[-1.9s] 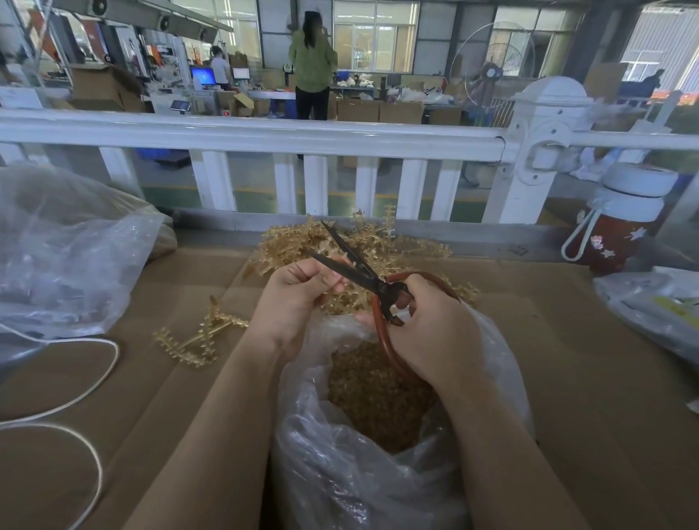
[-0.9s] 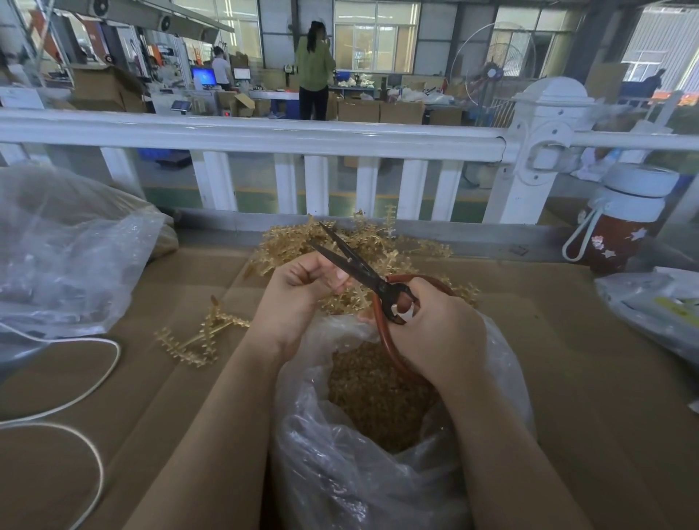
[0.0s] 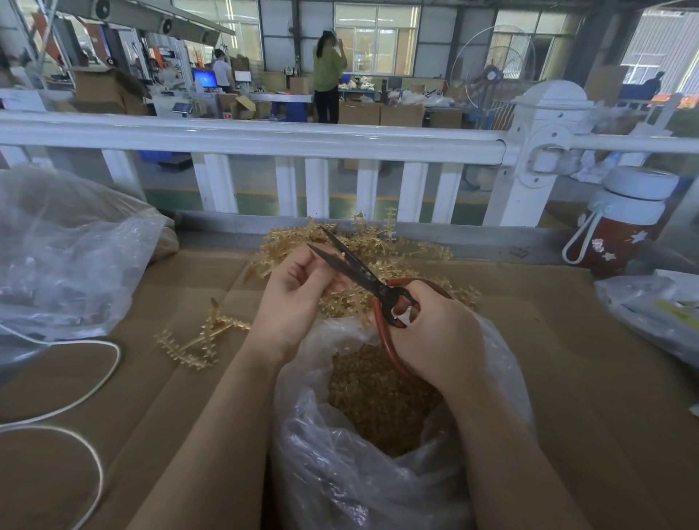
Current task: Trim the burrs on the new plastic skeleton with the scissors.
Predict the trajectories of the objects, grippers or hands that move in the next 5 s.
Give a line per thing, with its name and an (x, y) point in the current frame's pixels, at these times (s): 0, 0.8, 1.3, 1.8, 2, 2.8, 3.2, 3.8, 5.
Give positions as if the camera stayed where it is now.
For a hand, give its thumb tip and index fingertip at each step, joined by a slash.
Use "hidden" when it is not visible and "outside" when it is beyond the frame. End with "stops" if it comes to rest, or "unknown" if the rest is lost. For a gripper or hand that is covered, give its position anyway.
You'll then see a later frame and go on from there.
red-handled scissors: (386, 294) (384, 293) (403, 277) (415, 266) (420, 263) (421, 261) (409, 270) (390, 285) (385, 297)
gold plastic branch skeleton: (341, 278) (343, 279) (355, 281) (367, 286) (368, 288) (372, 280) (371, 279) (362, 294) (343, 277)
left hand: (333, 262)/(347, 260) (332, 262)/(344, 266) (321, 253)/(330, 253) (336, 285)/(343, 284) (341, 281)/(357, 301) (350, 258)/(362, 278) (358, 279)/(368, 277) (358, 301)/(358, 298) (337, 268)/(347, 267)
right hand: (368, 308)/(391, 304) (364, 309)/(389, 315) (382, 302)/(382, 314) (389, 291)/(390, 290) (394, 288)/(394, 286) (387, 280)/(396, 276) (380, 290)/(397, 293) (364, 300)/(381, 300) (360, 316)/(389, 303)

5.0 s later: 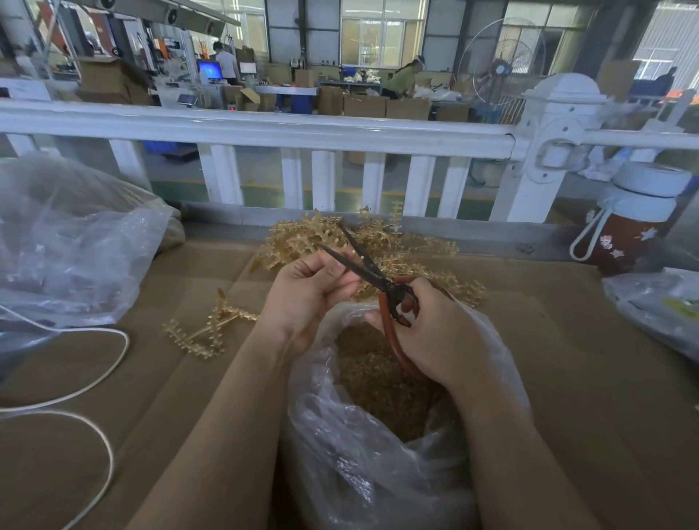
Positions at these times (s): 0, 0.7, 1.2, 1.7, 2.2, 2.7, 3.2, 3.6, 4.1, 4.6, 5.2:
red-handled scissors: (391, 290) (390, 290) (390, 289) (389, 289) (389, 288) (390, 288) (396, 276) (403, 268) (409, 265) (406, 267) (387, 291)
gold plastic branch skeleton: (349, 269) (347, 265) (350, 265) (349, 266) (351, 266) (352, 266) (371, 284) (379, 283) (368, 277) (365, 277) (347, 272)
left hand: (344, 261)/(354, 259) (341, 262)/(351, 264) (348, 268)/(356, 272) (348, 268)/(355, 270) (353, 270)/(363, 270) (352, 270)/(361, 268) (368, 283)/(374, 281) (381, 293)/(385, 292) (368, 264)/(340, 247) (367, 278)/(360, 279) (335, 265)/(344, 263)
right hand: (366, 308)/(395, 296) (367, 307)/(398, 301) (364, 311)/(402, 304) (364, 308)/(399, 305) (370, 305)/(403, 307) (365, 307)/(401, 307) (383, 291)/(398, 311) (384, 286)/(392, 292) (387, 290)/(389, 286) (385, 293)/(388, 288) (358, 315)/(391, 294)

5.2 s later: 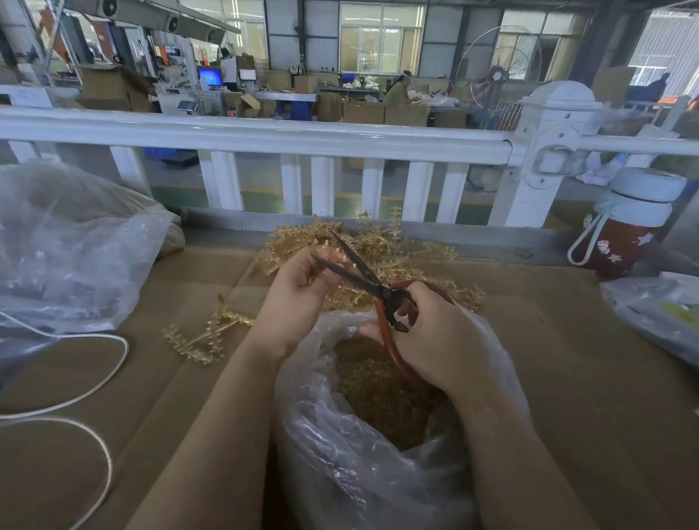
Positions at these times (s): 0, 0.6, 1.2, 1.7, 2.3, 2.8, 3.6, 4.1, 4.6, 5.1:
red-handled scissors: (387, 295) (387, 295) (387, 295) (385, 295) (387, 295) (387, 294) (388, 294) (388, 295) (388, 294) (393, 282)
gold plastic branch skeleton: (347, 276) (345, 278) (344, 278) (342, 280) (344, 282) (345, 284) (346, 287) (347, 288) (348, 289) (362, 289)
left hand: (335, 270)/(344, 267) (339, 270)/(348, 273) (336, 270)/(347, 273) (337, 275)/(343, 274) (339, 273)/(348, 278) (347, 279)/(353, 280) (342, 274)/(353, 278) (342, 277)/(351, 281) (345, 278)/(354, 281) (360, 279)/(365, 280)
right hand: (359, 319)/(391, 298) (360, 317)/(395, 308) (359, 317)/(389, 301) (365, 315)/(390, 302) (363, 314)/(395, 309) (362, 312)/(394, 306) (367, 311)/(396, 302) (365, 311)/(394, 302) (364, 313)/(388, 304) (372, 306)/(384, 306)

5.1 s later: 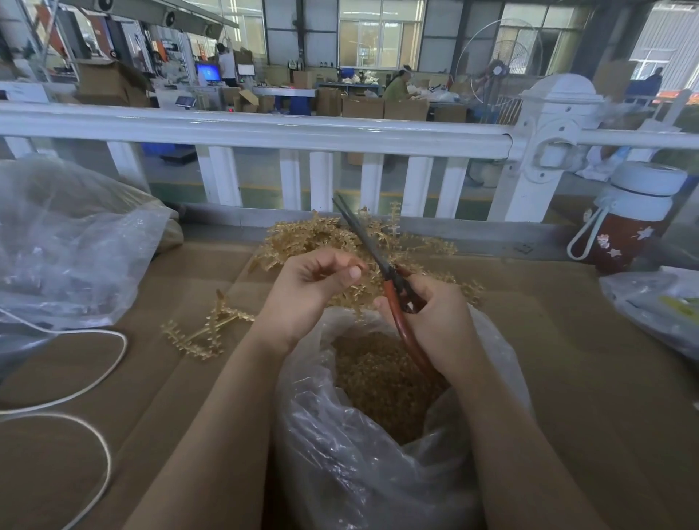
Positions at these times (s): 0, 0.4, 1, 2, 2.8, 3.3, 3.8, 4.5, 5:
red-handled scissors: (392, 278) (427, 255) (438, 250) (390, 282) stops
gold plastic branch skeleton: (360, 284) (375, 270) (356, 236) (322, 232) (323, 247) (336, 252) (338, 256) (335, 260) (334, 260)
left hand: (358, 274)/(363, 275) (376, 301)/(355, 263) (352, 254)/(357, 263) (343, 256)/(340, 255) (324, 253)/(332, 254) (342, 272)/(348, 271) (344, 272)/(350, 276) (340, 269)/(351, 270) (338, 265)/(344, 268)
right hand: (371, 301)/(382, 302) (395, 280)/(395, 286) (410, 269)/(404, 275) (361, 302)/(389, 291) (369, 302)/(400, 300) (368, 304)/(400, 296) (361, 310)/(399, 301) (360, 307)/(399, 302) (364, 303)/(402, 300)

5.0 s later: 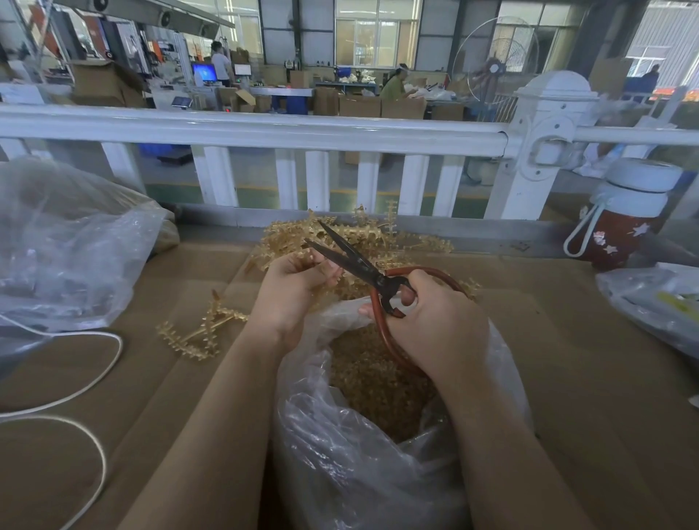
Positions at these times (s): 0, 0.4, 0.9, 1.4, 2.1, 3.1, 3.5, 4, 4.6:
gold plastic branch skeleton: (330, 259) (329, 260) (328, 261) (327, 262) (333, 267) (336, 268) (338, 269) (341, 273) (343, 274)
left hand: (334, 264)/(340, 267) (334, 262)/(339, 270) (332, 258)/(334, 264) (323, 252)/(332, 258) (332, 261)/(338, 262) (341, 262)/(338, 269) (328, 249)/(337, 249) (338, 249)/(350, 251) (340, 252)/(350, 265)
right hand: (361, 302)/(399, 299) (359, 302)/(397, 300) (363, 299)/(406, 311) (362, 302)/(406, 312) (362, 303)/(394, 293) (360, 302)/(393, 299) (365, 304)/(395, 298) (362, 300)/(398, 295) (363, 298)/(397, 301)

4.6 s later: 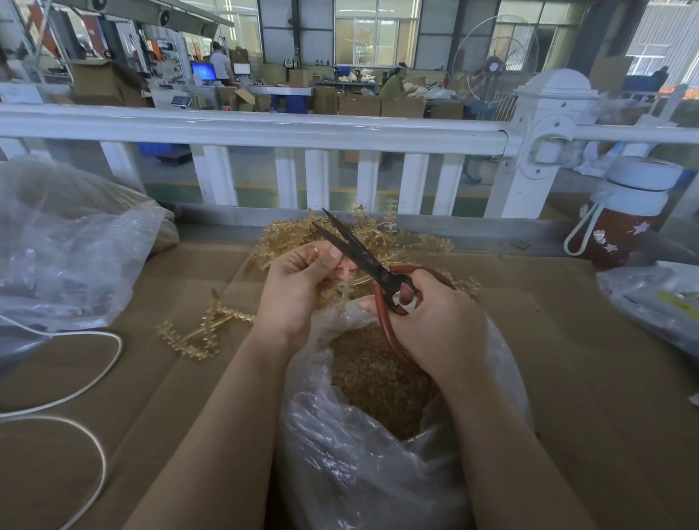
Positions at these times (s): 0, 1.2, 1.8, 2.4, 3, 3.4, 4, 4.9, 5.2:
red-handled scissors: (387, 280) (393, 266) (426, 250) (411, 257) (397, 262) (388, 273) (399, 263) (389, 276) (388, 280)
gold plastic branch skeleton: (343, 273) (361, 277) (344, 248) (345, 255) (362, 269) (344, 250) (328, 244) (362, 276) (345, 262)
left hand: (340, 251)/(349, 264) (361, 262)/(367, 250) (329, 245)/(330, 244) (320, 248)/(340, 248) (356, 268)/(367, 276) (337, 255)/(353, 263) (329, 235)/(345, 238) (366, 278)/(372, 277) (340, 255)/(341, 264)
right hand: (363, 297)/(397, 300) (370, 295)/(374, 293) (395, 269)/(396, 275) (385, 277)/(390, 287) (367, 286)/(383, 280) (375, 290)/(385, 299) (380, 282)/(392, 292) (363, 296)/(393, 288) (361, 299)/(392, 291)

